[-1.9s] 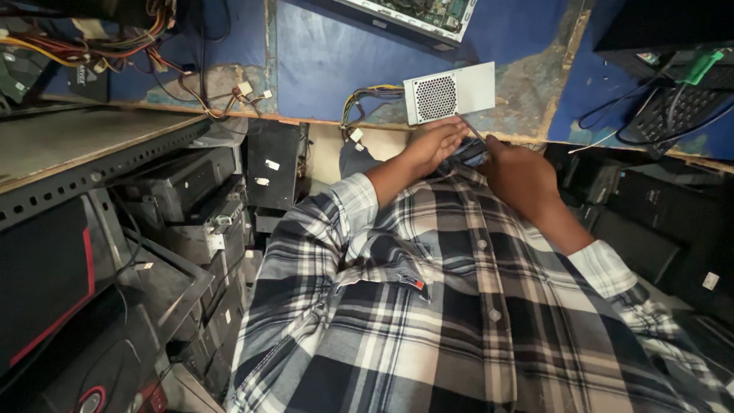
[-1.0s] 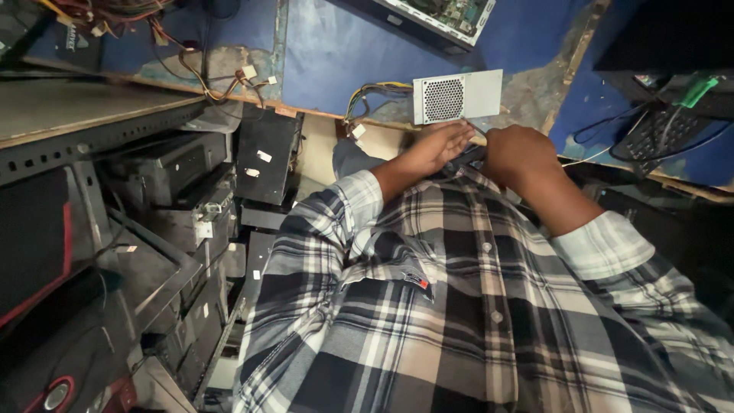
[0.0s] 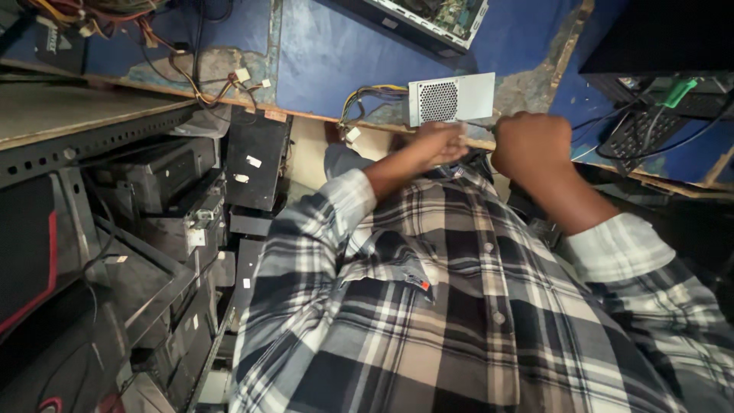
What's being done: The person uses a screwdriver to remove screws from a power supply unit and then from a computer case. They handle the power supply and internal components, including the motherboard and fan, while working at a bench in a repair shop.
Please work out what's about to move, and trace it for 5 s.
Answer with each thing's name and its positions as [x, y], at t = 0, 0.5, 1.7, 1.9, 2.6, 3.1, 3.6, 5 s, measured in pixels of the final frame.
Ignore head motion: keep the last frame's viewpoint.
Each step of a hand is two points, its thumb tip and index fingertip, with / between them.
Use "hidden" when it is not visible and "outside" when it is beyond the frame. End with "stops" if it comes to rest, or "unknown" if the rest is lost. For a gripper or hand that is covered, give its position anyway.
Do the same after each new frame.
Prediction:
green-handled screwdriver: [490, 130] [485, 129] [475, 132] [476, 133] [478, 131] [477, 136] [469, 127] [469, 126]
left hand: [467, 124]/[467, 132] [417, 114]/[417, 100] [411, 125]/[423, 78] stops
right hand: [508, 152]/[511, 141] [486, 139]/[503, 133] [485, 148]/[492, 148] [479, 133]/[495, 144] [480, 138]/[502, 142] [481, 143]/[501, 148] [483, 142]/[491, 140] [484, 141]/[488, 140]

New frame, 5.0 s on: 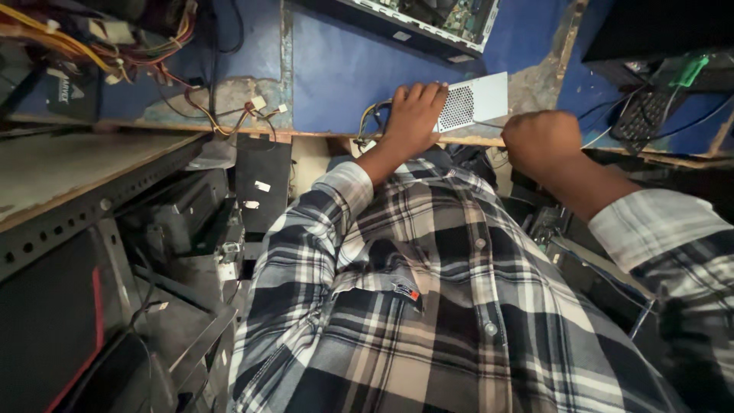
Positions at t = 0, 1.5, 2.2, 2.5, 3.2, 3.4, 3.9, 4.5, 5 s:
green-handled screwdriver: [501, 127] [568, 140] [631, 92] [623, 92] [606, 153] [606, 155] [621, 160] [609, 157] [589, 151]
left hand: [437, 132]/[446, 85] [492, 145]/[510, 119] [517, 149]/[525, 122] [519, 149]/[522, 125] [571, 161]/[570, 156] [566, 162]/[566, 157] [541, 137]/[544, 124] [557, 138]/[560, 124] [551, 132]/[551, 123]
right hand: [519, 140]/[522, 138] [559, 144]/[558, 144] [642, 93]/[653, 76] [633, 88]/[646, 75] [601, 158]/[601, 148] [597, 165]/[597, 147] [626, 176]/[619, 153] [622, 166]/[603, 152] [603, 158]/[582, 151]

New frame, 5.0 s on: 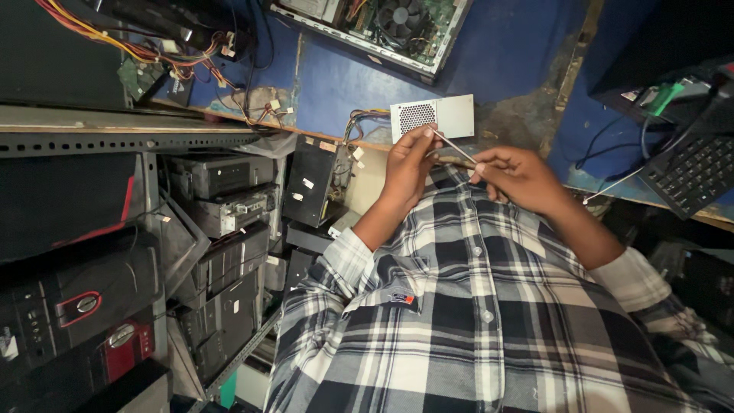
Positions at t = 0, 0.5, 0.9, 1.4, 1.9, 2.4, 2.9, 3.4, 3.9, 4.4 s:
silver power supply unit: [432, 118] [432, 118] [432, 118] [432, 118] [432, 118] [417, 119] [422, 121] [417, 119] [414, 122] [413, 126]
green-handled screwdriver: [473, 161] [430, 131] [406, 116] [392, 108] [380, 105] [374, 98] [366, 90] [358, 82] [357, 86] hidden
left hand: [427, 135]/[435, 128] [406, 124]/[412, 110] [397, 110]/[406, 100] [388, 104]/[393, 100] [379, 108]/[389, 103] [365, 114]/[367, 102] [372, 109]/[370, 108] [358, 110]/[364, 86] [371, 101]/[370, 85] [374, 101]/[372, 88]
right hand: [482, 167]/[472, 161] [432, 139]/[435, 133] [415, 129]/[422, 124] [404, 131]/[406, 117] [395, 123]/[396, 113] [392, 112]/[397, 111] [386, 111]/[388, 102] [358, 75]/[373, 62] [359, 100]/[360, 70] [352, 101]/[380, 97]

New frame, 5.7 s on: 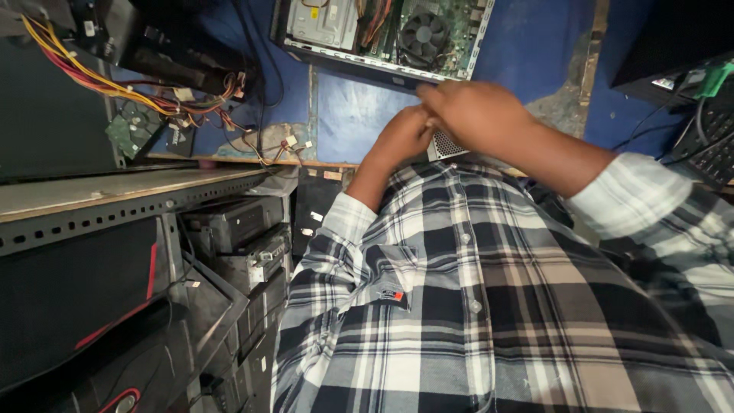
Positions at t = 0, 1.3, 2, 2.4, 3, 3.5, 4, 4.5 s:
silver power supply unit: [458, 140] [459, 142] [457, 140] [457, 141] [457, 141] [455, 144] [488, 126] [455, 133]
left hand: [436, 123]/[441, 115] [443, 130]/[445, 104] [438, 122]/[441, 102] [441, 125]/[438, 111] [435, 120]/[438, 106] [435, 133]/[440, 109] [443, 133]/[450, 115] [443, 152]/[428, 93]
right hand: [433, 125]/[442, 107] [431, 119]/[459, 109] [452, 118]/[452, 105] [425, 110]/[464, 119] [452, 121]/[453, 111] [432, 133]/[449, 118] [451, 139]/[452, 128] [453, 128]/[447, 109]

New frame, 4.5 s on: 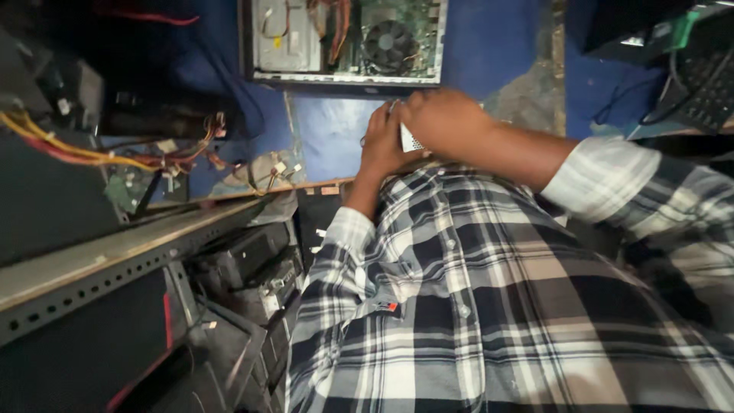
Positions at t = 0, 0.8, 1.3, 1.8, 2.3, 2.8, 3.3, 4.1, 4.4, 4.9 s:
green-handled screwdriver: hidden hidden hidden hidden [463, 126] [423, 128] [387, 144] [390, 154] [382, 165] [406, 145]
left hand: [424, 153]/[398, 100] [415, 160]/[402, 113] [419, 161]/[404, 114] [419, 160]/[404, 116] [422, 161]/[398, 110] [423, 121]/[437, 119] [383, 133]/[396, 130] [387, 145]/[398, 142] [378, 155]/[389, 152] [423, 141]/[420, 127]
right hand: [426, 131]/[416, 114] [422, 128]/[423, 120] [426, 129]/[431, 122] [411, 131]/[414, 128] [483, 131]/[487, 125] [443, 139]/[442, 135] [629, 47]/[628, 48] [612, 37]/[616, 44] [611, 25]/[621, 30] [461, 122]/[460, 121]

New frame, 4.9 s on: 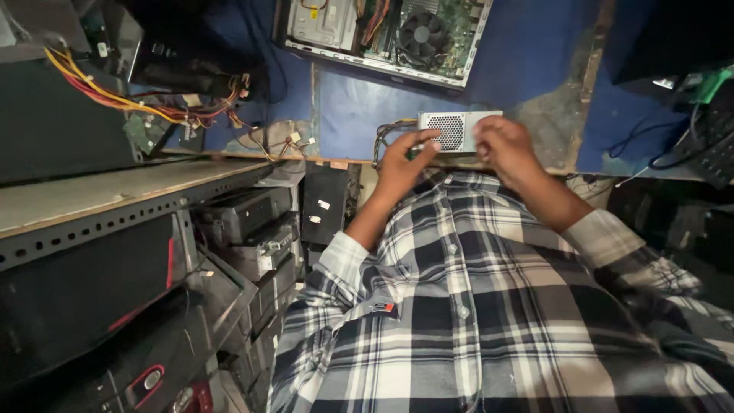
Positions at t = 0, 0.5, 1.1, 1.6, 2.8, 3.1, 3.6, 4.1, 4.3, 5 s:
green-handled screwdriver: [420, 147] [419, 154] [435, 174] [446, 170] [461, 181] [461, 181] [458, 181] [451, 175] [449, 173] [416, 159]
left hand: [436, 147]/[437, 132] [434, 149]/[439, 149] [385, 119]/[391, 115] [403, 129]/[411, 123] [431, 153]/[442, 152] [430, 151]/[442, 152] [428, 152]/[433, 150] [426, 151]/[432, 148] [425, 148]/[431, 149] [412, 156]/[411, 150]
right hand: [477, 133]/[476, 132] [438, 181]/[437, 167] [443, 192]/[440, 172] [444, 184]/[445, 170] [458, 189]/[473, 197] [458, 191]/[473, 194] [456, 193]/[473, 192] [454, 186]/[469, 185] [452, 185]/[469, 185] [430, 162]/[431, 159]

